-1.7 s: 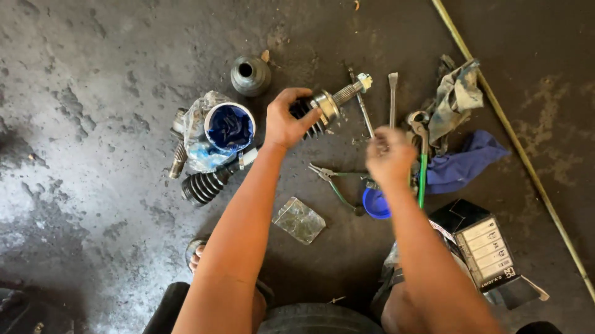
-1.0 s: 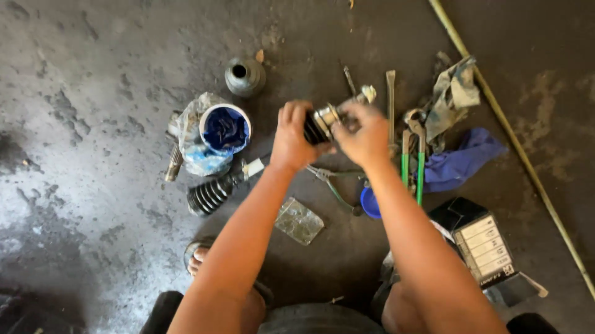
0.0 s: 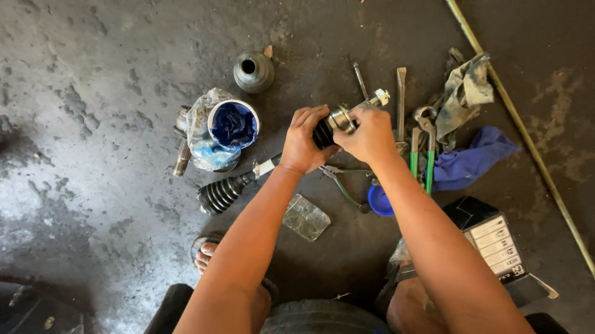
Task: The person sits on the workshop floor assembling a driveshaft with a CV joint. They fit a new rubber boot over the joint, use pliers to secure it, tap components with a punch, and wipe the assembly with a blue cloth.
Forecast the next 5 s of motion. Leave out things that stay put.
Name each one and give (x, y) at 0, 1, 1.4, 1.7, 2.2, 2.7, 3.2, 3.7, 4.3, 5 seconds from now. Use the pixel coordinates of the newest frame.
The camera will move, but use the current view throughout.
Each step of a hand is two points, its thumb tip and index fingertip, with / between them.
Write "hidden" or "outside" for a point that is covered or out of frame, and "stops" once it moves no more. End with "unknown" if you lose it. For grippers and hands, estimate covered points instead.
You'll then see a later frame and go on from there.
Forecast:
driveshaft with CV joint and black boots: (282, 159) (280, 158) (277, 150) (265, 148) (265, 148) (265, 148) (265, 148) (265, 148) (273, 148) (266, 151)
pincers with bright green handles: (423, 148) (432, 152) (420, 133) (395, 135) (354, 103) (343, 103) (342, 109) (333, 103) (393, 121) (337, 114)
left hand: (338, 146)/(329, 113) (342, 142)/(328, 103) (339, 134)/(326, 91) (369, 132)/(395, 87) (373, 55)/(374, 52) (369, 64)/(370, 66) (369, 69)/(373, 68) (353, 91)/(357, 65) (334, 140)/(321, 96) (339, 138)/(320, 93)
right hand: (336, 130)/(349, 123) (416, 184)/(441, 173) (456, 160)/(424, 145) (423, 135)/(396, 137) (409, 51)/(395, 102) (401, 93)/(395, 133) (381, 110)/(382, 92) (363, 115)/(348, 22) (444, 105)/(470, 19) (378, 124)/(413, 29)

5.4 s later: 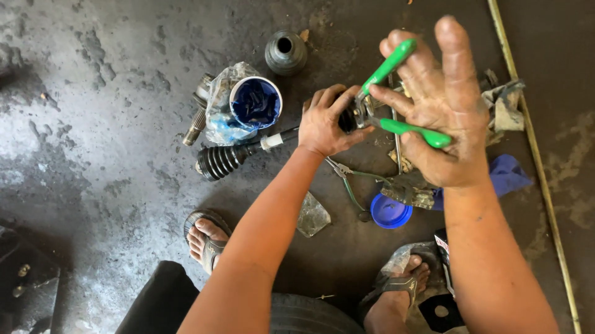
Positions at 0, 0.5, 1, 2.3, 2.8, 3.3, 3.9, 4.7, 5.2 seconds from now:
pincers with bright green handles: (386, 102) (373, 99) (370, 105) (360, 117) (355, 117) (367, 114) (359, 110) (362, 100) (361, 102)
left hand: (371, 130)/(359, 87) (374, 134)/(360, 86) (368, 131)/(359, 86) (366, 131)/(352, 88) (367, 131)/(353, 89) (367, 133)/(358, 89) (365, 130)/(352, 87) (351, 132)/(340, 84) (351, 130)/(341, 87)
right hand: (399, 138)/(447, 29) (401, 138)/(418, 20) (404, 148)/(405, 33) (379, 138)/(386, 55) (370, 124)/(381, 62) (387, 148)/(412, 38) (371, 112)/(383, 48) (362, 102)/(368, 31) (362, 106)/(367, 34)

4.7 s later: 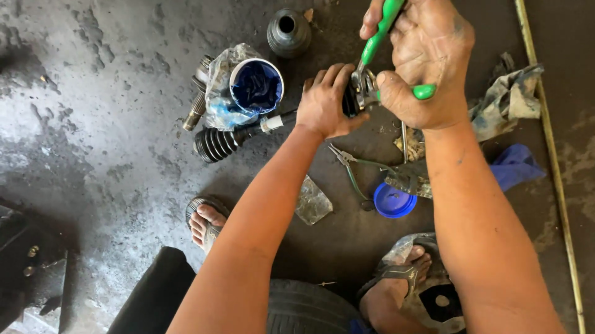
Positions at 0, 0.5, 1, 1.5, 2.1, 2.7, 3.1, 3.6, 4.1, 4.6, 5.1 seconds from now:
pincers with bright green handles: (379, 72) (379, 73) (377, 76) (489, 97) (475, 155) (471, 162) stops
flat steel chisel: hidden hidden hidden (440, 94) (440, 94) (414, 118) (405, 122) (379, 106) (363, 103) (367, 101) (405, 105)
right hand: (378, 76)/outside (379, 80)/outside (380, 95)/outside (582, 73)/(594, 20) (427, 125)/(436, 111) (421, 145)/(431, 138) (401, 139)/(413, 132) (379, 127)/(382, 115) (368, 112)/(364, 125) (368, 112)/(367, 123) (402, 112)/(403, 119)

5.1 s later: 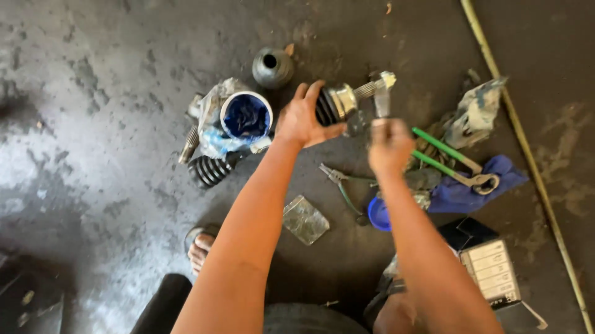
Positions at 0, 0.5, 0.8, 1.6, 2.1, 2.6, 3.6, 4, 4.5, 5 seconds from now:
driveshaft with CV joint and black boots: (273, 137) (279, 139) (279, 139) (277, 137) (275, 138) (273, 131) (277, 124) stops
pincers with bright green handles: (451, 162) (448, 159) (450, 159) (355, 94) (304, 88) (313, 75) (312, 56) (330, 52) (337, 54) (334, 57)
flat steel chisel: (382, 111) (409, 90) stops
left hand: (343, 123)/(325, 80) (347, 125)/(330, 87) (346, 125)/(329, 88) (339, 131)/(329, 86) (340, 128)/(327, 86) (354, 126)/(338, 69) (355, 107)/(343, 44) (362, 83)/(350, 47) (366, 83)/(349, 45) (366, 82)/(351, 54)
right hand: (382, 118)/(384, 125) (422, 163)/(436, 131) (420, 158)/(441, 133) (377, 106)/(416, 14) (353, 116)/(359, 7) (365, 115)/outside (353, 87)/(349, 4) (340, 85)/outside (356, 77)/(341, 3) (354, 72)/(343, 13)

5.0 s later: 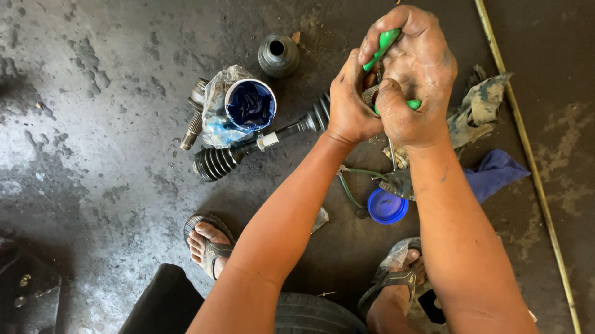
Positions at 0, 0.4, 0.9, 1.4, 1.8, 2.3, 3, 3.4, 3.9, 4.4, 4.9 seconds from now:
driveshaft with CV joint and black boots: (292, 130) (292, 130) (292, 130) (292, 130) (292, 130) (292, 130) (292, 130) (292, 130) (296, 139) (298, 147) (295, 142)
pincers with bright green handles: (383, 82) (382, 82) (384, 76) (393, 55) (402, 58) (394, 62) (436, 69) (500, 96) (477, 169) (459, 165) (459, 165)
flat steel chisel: hidden hidden hidden hidden hidden hidden hidden (449, 92) (449, 92) (416, 103) (410, 98)
left hand: (391, 92)/(379, 62) (393, 93)/(377, 64) (397, 88)/(370, 44) (378, 68)/(376, 36) (380, 68)/(382, 41) (376, 67)/(381, 41) (386, 102)/(394, 42) (378, 94)/(365, 48) (351, 138)/(335, 96) stops
right hand: (388, 87)/(386, 26) (389, 86)/(382, 31) (378, 83)/(380, 22) (383, 67)/(382, 10) (385, 67)/(384, 20) (390, 75)/(378, 26) (413, 105)/outside (533, 94)/outside (395, 115)/(410, 110) (407, 115)/(417, 109) (399, 120)/(402, 112)

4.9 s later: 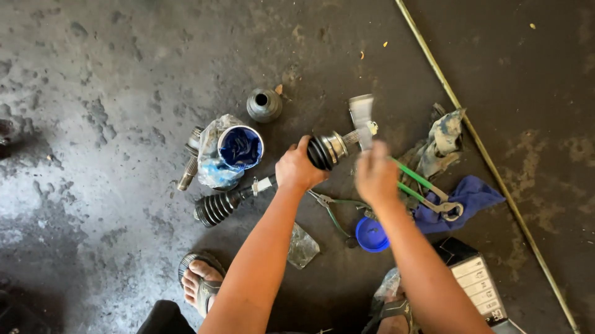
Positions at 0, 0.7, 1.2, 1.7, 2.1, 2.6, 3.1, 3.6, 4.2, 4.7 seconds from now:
driveshaft with CV joint and black boots: (276, 178) (277, 179) (276, 173) (275, 174) (277, 174) (351, 172) hidden hidden hidden hidden
flat steel chisel: (364, 132) (337, 144) (355, 131) (330, 136) (394, 127) (416, 161) (470, 242) (470, 242) hidden hidden
left hand: (329, 175)/(309, 140) (327, 172)/(309, 138) (327, 172)/(308, 136) (327, 171)/(308, 135) (331, 170)/(309, 134) (381, 164)/(361, 108) (500, 257)/(478, 130) (563, 273)/(557, 180) (492, 258)/(497, 169) (444, 233)/(483, 162)
right hand: (367, 153)/(370, 146) (342, 160)/(347, 152) (342, 155)/(353, 147) (331, 158)/(339, 159) (375, 145)/(389, 137) (454, 88)/(421, 92) outside outside outside outside

